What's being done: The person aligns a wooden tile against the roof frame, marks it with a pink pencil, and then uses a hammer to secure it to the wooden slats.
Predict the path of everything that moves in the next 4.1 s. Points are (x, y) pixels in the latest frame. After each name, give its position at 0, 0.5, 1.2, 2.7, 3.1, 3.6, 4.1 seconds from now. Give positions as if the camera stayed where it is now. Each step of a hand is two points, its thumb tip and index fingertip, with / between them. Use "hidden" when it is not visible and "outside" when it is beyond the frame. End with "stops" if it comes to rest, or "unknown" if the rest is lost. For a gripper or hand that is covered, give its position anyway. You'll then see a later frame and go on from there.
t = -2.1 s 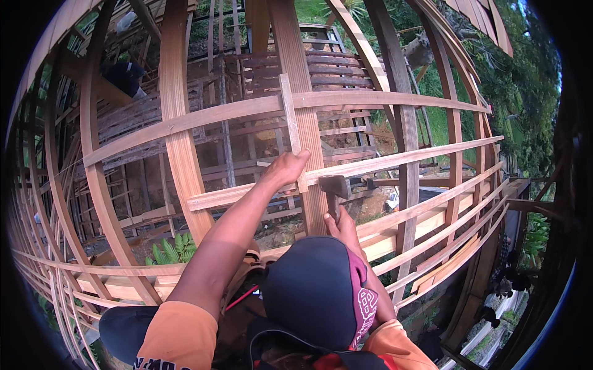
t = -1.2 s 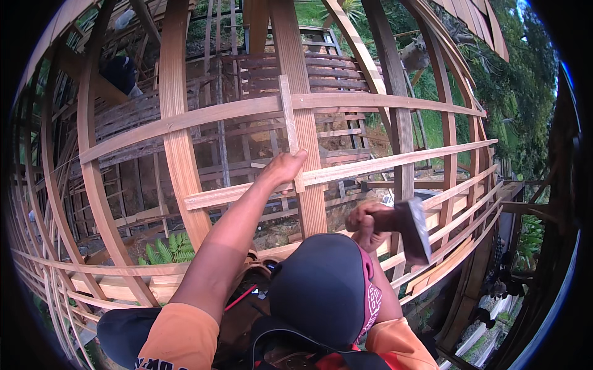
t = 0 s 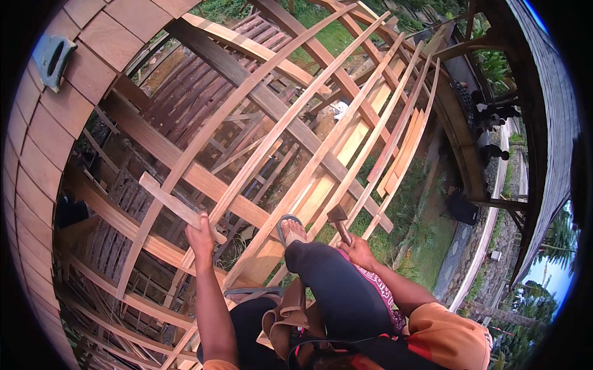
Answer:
hatchet-style hammer with wooden handle: (340, 224) (376, 274) (409, 264) (475, 159) (397, 59) (348, 57) (294, 80)
short notched wooden spacer stick: (182, 209) (158, 294) (221, 351) (246, 178) (247, 122) (242, 118) (236, 122)
left hand: (203, 216)/(203, 216) (184, 317)/(183, 314) outside (286, 200)/(295, 204) (255, 124)/(263, 138) (255, 117)/(254, 128) (247, 121)/(248, 132)
right hand: (337, 244)/(345, 244) (376, 291)/(384, 292) (406, 282)/(416, 287) (487, 185)/(489, 184) (397, 78)/(392, 83) (346, 60)/(340, 63) (304, 87)/(306, 83)

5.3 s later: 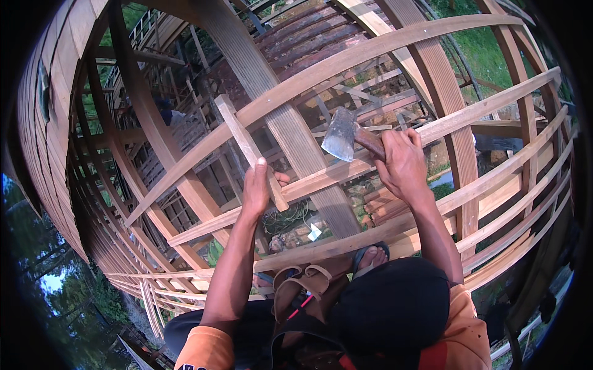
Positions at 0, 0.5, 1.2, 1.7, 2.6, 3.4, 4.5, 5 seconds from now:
hatchet-style hammer with wooden handle: (357, 139) (356, 143) (375, 125) (371, 119) (215, 193) (296, 201) (299, 209) (347, 186)
short notched wooden spacer stick: (251, 153) (250, 154) (215, 168) (201, 239) (164, 270) (228, 291) (245, 283) (204, 305)
left hand: (261, 157)/(278, 176) (260, 161)/(281, 184) (220, 192)/(213, 191) (206, 259)/(200, 257) (176, 277)/(184, 280) (236, 289)/(238, 294) (250, 273)/(256, 280) (188, 293)/(195, 289)
right hand: (380, 159)/(385, 145) (380, 164)/(384, 148) (387, 144)/(393, 135) (383, 141)/(385, 126) (222, 202)/(233, 188) (316, 219)/(307, 196) (320, 227)/(308, 202) (351, 217)/(353, 187)

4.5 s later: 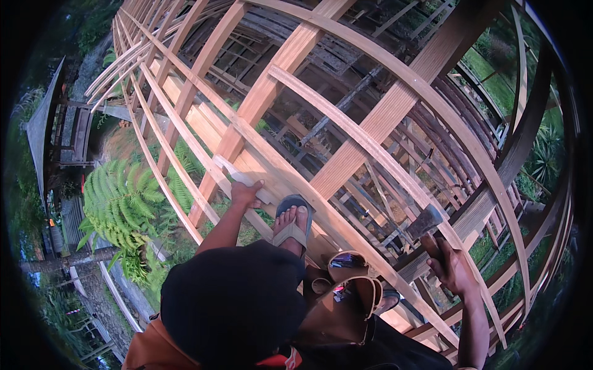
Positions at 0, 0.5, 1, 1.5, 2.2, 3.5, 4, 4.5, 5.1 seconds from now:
hatchet-style hammer with wooden handle: (429, 236) (461, 264) (427, 288) (414, 297) (410, 281) (419, 287) (417, 285) (404, 294) (458, 275)
left hand: (262, 181)/(252, 189) (317, 172)/(312, 172) (339, 275)/(345, 274) (360, 268)/(362, 268) (473, 220)/(469, 217) (465, 199)/(460, 194) (463, 184)/(460, 183) (457, 226)/(454, 223) (456, 241)/(456, 238)
right hand: (432, 264)/(438, 241) (445, 279)/(457, 266) (411, 304)/(421, 292) (394, 311)/(402, 300) (395, 287)/(396, 277) (397, 290)/(396, 287) (398, 289)/(397, 287) (390, 297)/(389, 294) (441, 287)/(457, 281)

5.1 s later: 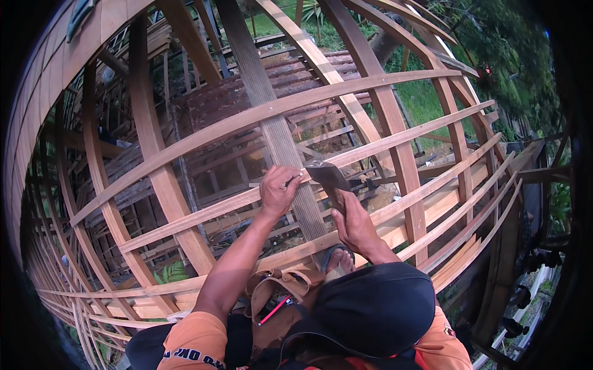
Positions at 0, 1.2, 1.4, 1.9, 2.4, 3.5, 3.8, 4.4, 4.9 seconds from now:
hatchet-style hammer with wooden handle: (333, 188) (320, 186) (421, 198) (347, 169) (371, 197) (356, 171) (351, 185) (347, 180) (324, 146)
short notched wooden spacer stick: hidden hidden hidden hidden (191, 319) (152, 198) (250, 153) (257, 147) (258, 144)
left hand: (300, 176)/(298, 175) (298, 180)/(296, 178) (301, 181)/(299, 179) (254, 196)/(253, 182) (177, 328)/(184, 331) (144, 191)/(154, 190) (246, 138)/(249, 143) (251, 136)/(256, 147) (249, 134)/(259, 151)
right hand: (335, 212)/(339, 190) (325, 212)/(329, 192) (358, 214)/(376, 183) (338, 197)/(343, 188) (360, 211)/(370, 196) (352, 193)/(356, 179) (345, 207)/(349, 196) (343, 204)/(347, 187) (333, 167)/(338, 158)

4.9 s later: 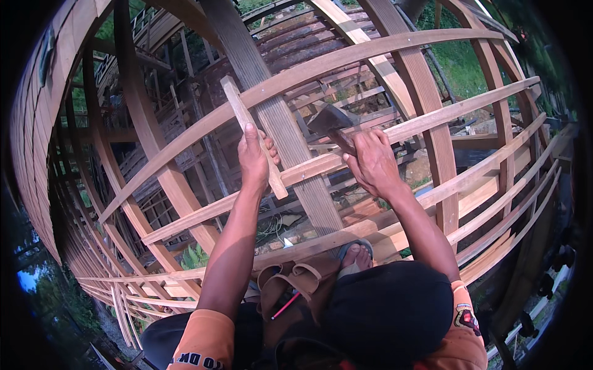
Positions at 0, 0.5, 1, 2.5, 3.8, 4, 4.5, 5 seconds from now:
hatchet-style hammer with wooden handle: (337, 129) (337, 131) (341, 132) (366, 164) (416, 230) (344, 161) (449, 226) (428, 250)
short notched wooden spacer stick: (254, 137) (251, 137) (255, 137) (256, 137) (268, 131) (263, 134) stops
left hand: (245, 125)/(263, 139) (248, 129)/(265, 143) (251, 129)/(261, 132) (246, 118)/(258, 121) (263, 105)/(274, 119) (260, 105)/(271, 119) (258, 109)/(271, 119) (255, 110)/(268, 118)
right hand: (349, 155)/(356, 144) (351, 159)/(357, 148) (349, 159)/(356, 147) (357, 181)/(359, 160) (353, 246)/(364, 203) (345, 203)/(352, 179) (356, 239)/(359, 198) (357, 271)/(362, 206)

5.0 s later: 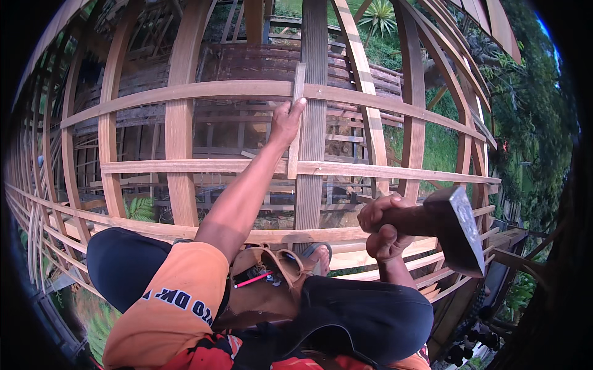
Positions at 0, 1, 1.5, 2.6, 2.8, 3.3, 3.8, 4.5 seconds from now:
hatchet-style hammer with wooden handle: (435, 224) (347, 192) (443, 198) (345, 185) (482, 179) (504, 209) (472, 244) (345, 187)
short notched wooden spacer stick: (296, 121) (281, 122) (294, 120) (311, 121) (306, 125) (301, 123) (298, 122) (307, 121)
left hand: (300, 100)/(299, 112) (284, 101)/(286, 110) (301, 99)/(302, 111) (314, 101)/(310, 108) (310, 105)/(303, 110) (306, 101)/(301, 114) (306, 101)/(303, 112) (315, 103)/(311, 109)
right hand: (387, 235)/(394, 194) (342, 214)/(349, 194) (387, 212)/(398, 185) (348, 206)/(356, 198) (428, 198)/(423, 174) (441, 210)/(439, 174) (402, 221)/(399, 195) (338, 213)/(339, 208)

